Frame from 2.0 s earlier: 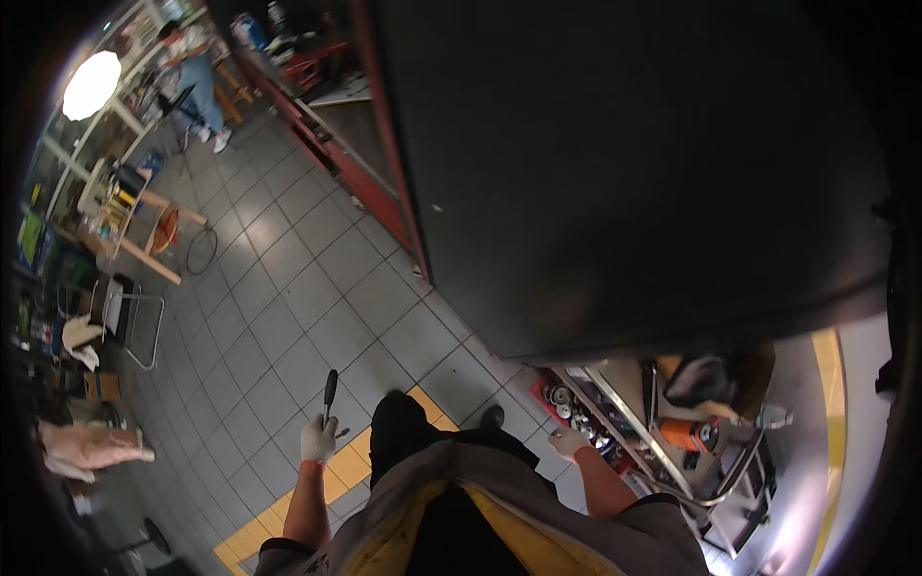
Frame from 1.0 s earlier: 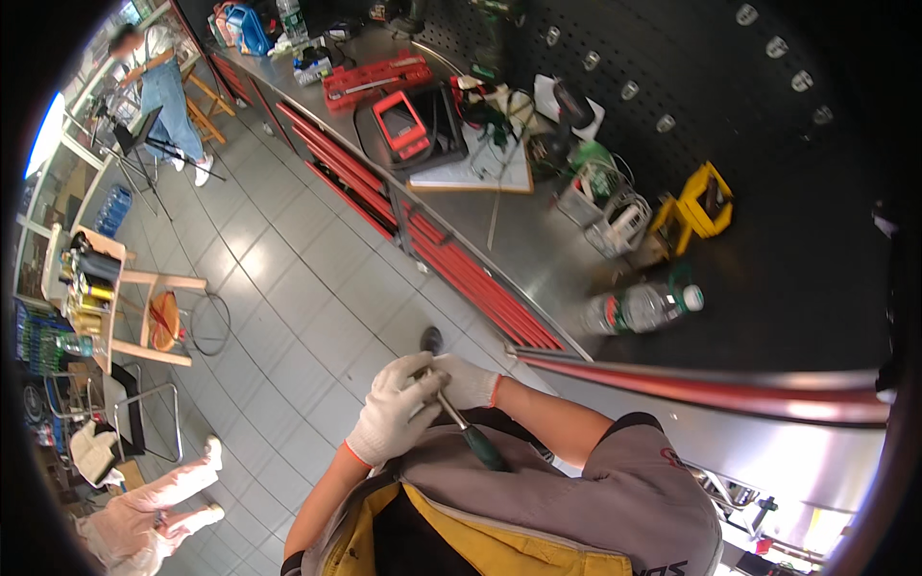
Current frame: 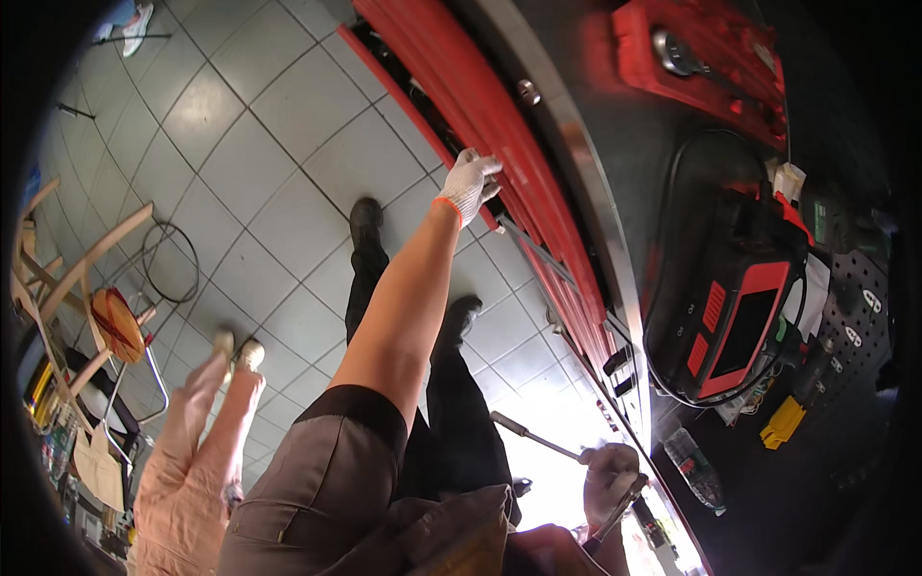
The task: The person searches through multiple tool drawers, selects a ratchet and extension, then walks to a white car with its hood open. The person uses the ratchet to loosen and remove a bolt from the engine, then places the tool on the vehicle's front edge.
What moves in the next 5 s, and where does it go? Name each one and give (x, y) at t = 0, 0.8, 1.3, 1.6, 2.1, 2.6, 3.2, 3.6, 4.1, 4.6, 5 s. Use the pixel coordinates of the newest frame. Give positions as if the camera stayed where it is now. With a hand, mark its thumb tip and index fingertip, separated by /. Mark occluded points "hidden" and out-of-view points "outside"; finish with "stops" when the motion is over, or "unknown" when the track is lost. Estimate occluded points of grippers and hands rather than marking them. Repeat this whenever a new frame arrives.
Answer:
green-handled ratchet with extension: (619, 497) (621, 479) (620, 477) (623, 475) (626, 473) (631, 466) (630, 464) (626, 471) (617, 476) (623, 474) (615, 463)
red drawer of assorted tools: (415, 122) (379, 184) (382, 183) (380, 183) (377, 186) (372, 188) (364, 194) stops
red drawer with wrenches in foam: (454, 115) (454, 115) (454, 115) (454, 115) (454, 115) (454, 115) (454, 115) (454, 115) (532, 143) (479, 168) (397, 193)
left hand: (491, 155)/(487, 153) (342, 256)/(345, 254) (343, 249)/(345, 252) (344, 250)/(344, 250) (342, 256)/(338, 256) (338, 260)/(336, 261) (344, 258)/(315, 246) (577, 224)/(555, 211) (579, 225)/(562, 220) (514, 267)/(510, 254) (417, 329)/(416, 324)
right hand: (634, 470)/(610, 448) (618, 454)/(603, 434) (614, 448)/(599, 432) (616, 446)/(599, 433) (617, 446)/(601, 432) (622, 438)/(604, 427) (618, 436)/(604, 424) (614, 447)/(602, 434) (603, 447)/(590, 436) (609, 448)/(596, 435) (598, 438)/(584, 427)

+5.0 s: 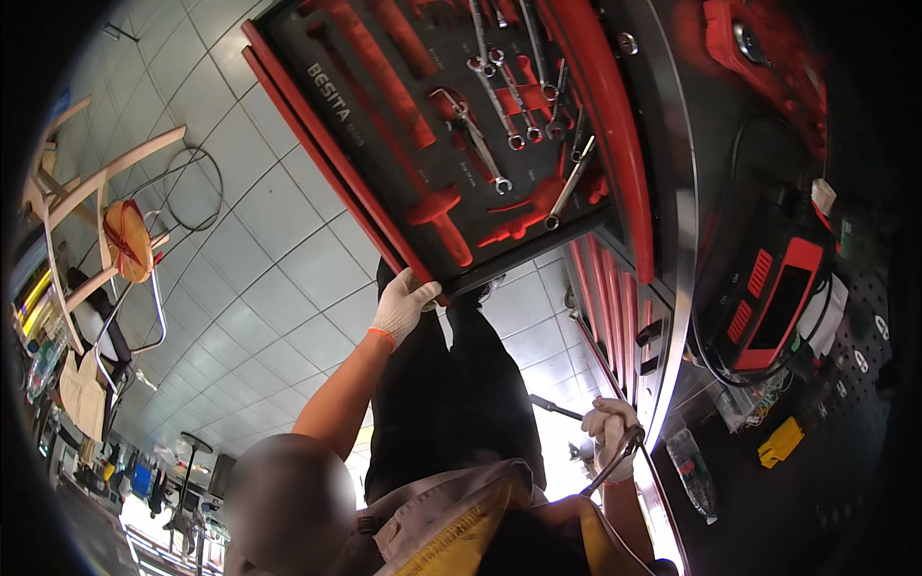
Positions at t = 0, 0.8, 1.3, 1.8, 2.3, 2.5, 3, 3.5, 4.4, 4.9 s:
green-handled ratchet with extension: (624, 448) (627, 469) (629, 462) (623, 458) (633, 460) (639, 480) (598, 522) (465, 570) (329, 560) (312, 560)
red drawer of assorted tools: (326, 170) (326, 170) (326, 170) (326, 170) (309, 169) (353, 137) (502, 73) stops
red drawer with wrenches in foam: (439, 137) (546, 101) stops
red drawer with mostly empty pliers foam tray: (596, 115) (600, 121) (483, 148) (438, 119) (446, 110) (470, 96) (562, 79) stops
left hand: (437, 281)/(437, 278) (621, 200)/(617, 198) (470, 264)/(467, 263) (407, 291)/(408, 293) (385, 249)/(381, 255) (424, 219)/(420, 225) (497, 229)/(485, 207) (529, 213)/(515, 193) (338, 560)/(338, 555) (318, 563)/(319, 558)
right hand: (610, 418)/(597, 406) (618, 432)/(606, 424) (618, 427)/(608, 417) (618, 420)/(605, 412) (639, 426)/(627, 417) (656, 448)/(644, 436) (627, 512)/(624, 499) (471, 572)/(476, 565) (324, 558)/(331, 557) (306, 558)/(312, 558)

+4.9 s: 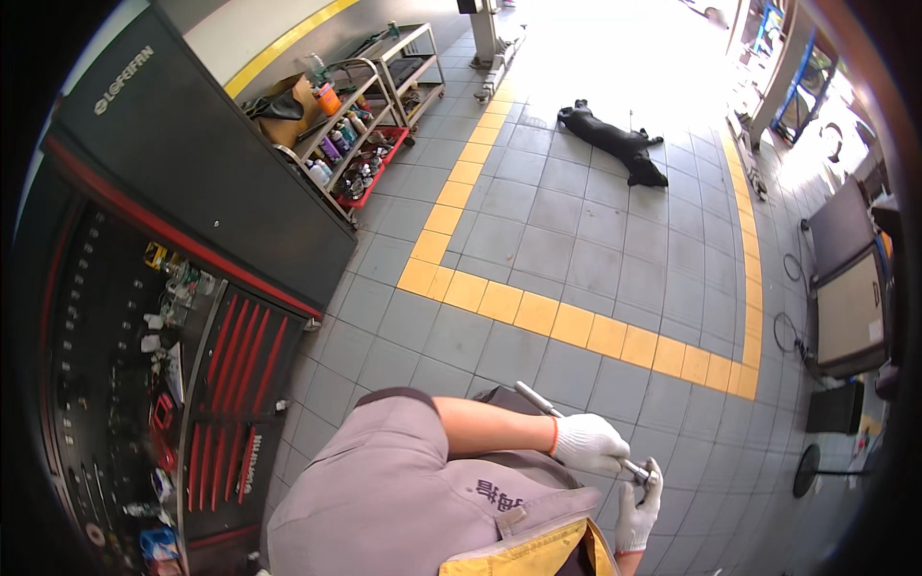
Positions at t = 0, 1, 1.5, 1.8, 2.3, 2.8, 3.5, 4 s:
green-handled ratchet with extension: (634, 471) (807, 460) (844, 472) hidden (841, 480) (847, 496) hidden hidden
left hand: (613, 469)/(611, 462) (806, 446)/(801, 443) (849, 460)/(843, 459) unknown
right hand: (629, 487)/(654, 460) (797, 484)/(793, 477) (839, 483)/(832, 488) unknown

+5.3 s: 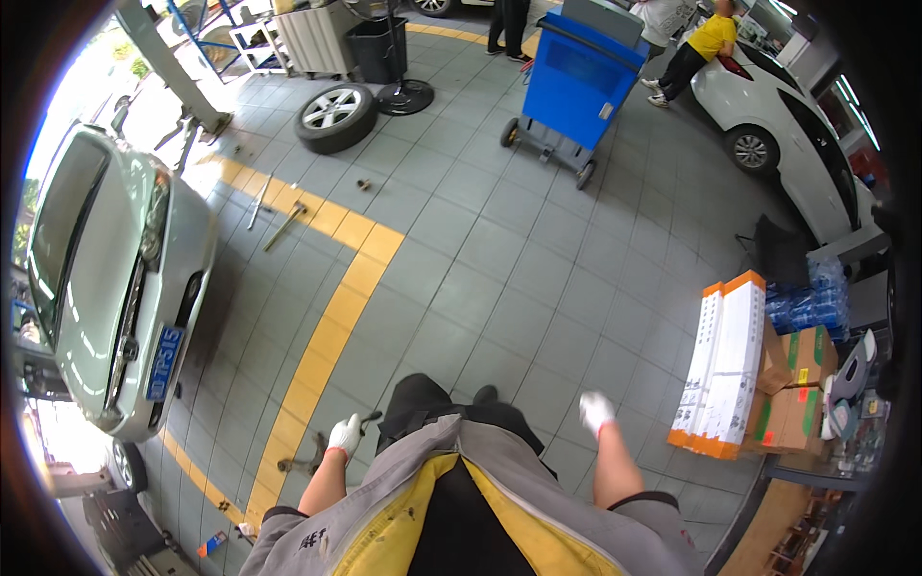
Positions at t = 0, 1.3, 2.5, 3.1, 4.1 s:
green-handled ratchet with extension: (360, 422) (385, 106) outside outside outside
left hand: (355, 414)/(355, 429) (403, 104)/(399, 111) outside outside outside
right hand: (583, 397)/(580, 404) (480, 23)/(481, 29) outside/(479, 1) outside outside

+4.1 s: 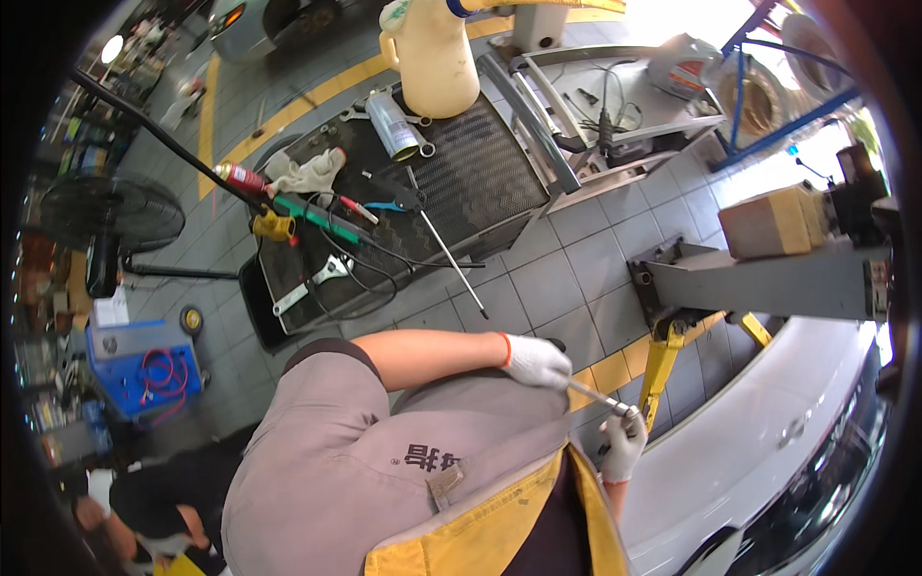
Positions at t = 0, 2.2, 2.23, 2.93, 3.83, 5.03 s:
green-handled ratchet with extension: (605, 402) (693, 239) (691, 245) (601, 330) outside outside
left hand: (565, 391)/(561, 384) (601, 296)/(591, 304) (585, 328)/(574, 338) (583, 492)/(578, 491) outside outside
right hand: (612, 416)/(614, 412) (707, 248)/(705, 250) (704, 253)/(703, 256) (601, 344)/(605, 328) outside/(335, 575) outside

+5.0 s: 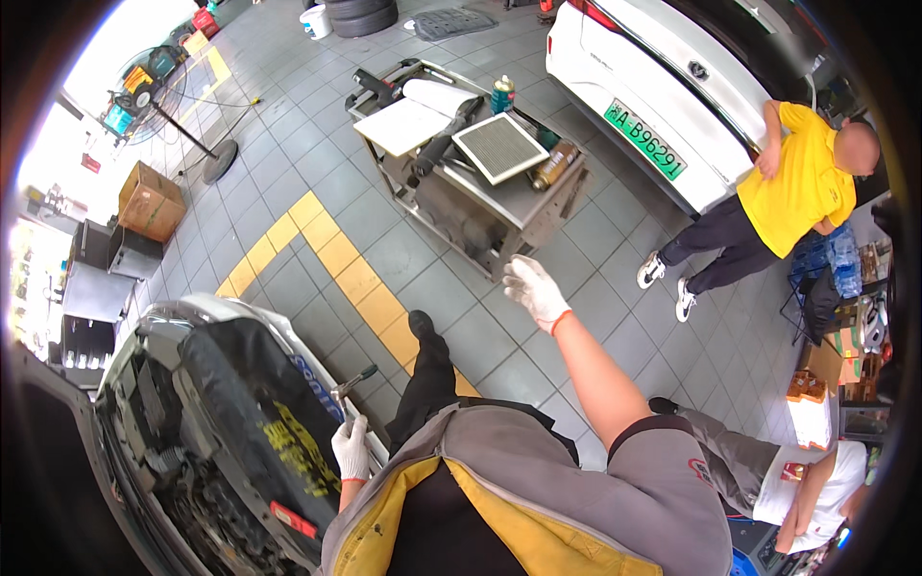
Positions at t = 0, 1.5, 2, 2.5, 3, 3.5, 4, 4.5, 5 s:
green-handled ratchet with extension: (344, 393) (316, 130) (347, 135) (342, 123) (354, 82) (273, 108) (231, 147) (232, 123) (227, 60)
stacked rectangular air filters: (500, 147) (528, 226) (492, 159) (492, 159) (492, 159) (492, 159) hidden hidden hidden
clipboard with paper forms: (408, 121) (408, 121) (412, 129) (414, 125) (420, 107) (441, 111) (441, 111) hidden hidden
left hand: (360, 418)/(366, 430) (321, 137)/(317, 149) (352, 138)/(357, 146) (345, 126)/(349, 132) (357, 85)/(363, 92) (274, 107)/(281, 118) (233, 146)/(235, 153) (238, 117)/(238, 126) (226, 57)/(228, 63)
right hand: (517, 263)/(513, 259) (542, 225)/(551, 231) (517, 114)/(531, 110) (405, 126)/(418, 121) (376, 127)/(381, 127) (364, 148)/(386, 131) (390, 171)/(411, 168) (343, 43)/(354, 45) (302, 20)/(309, 23)

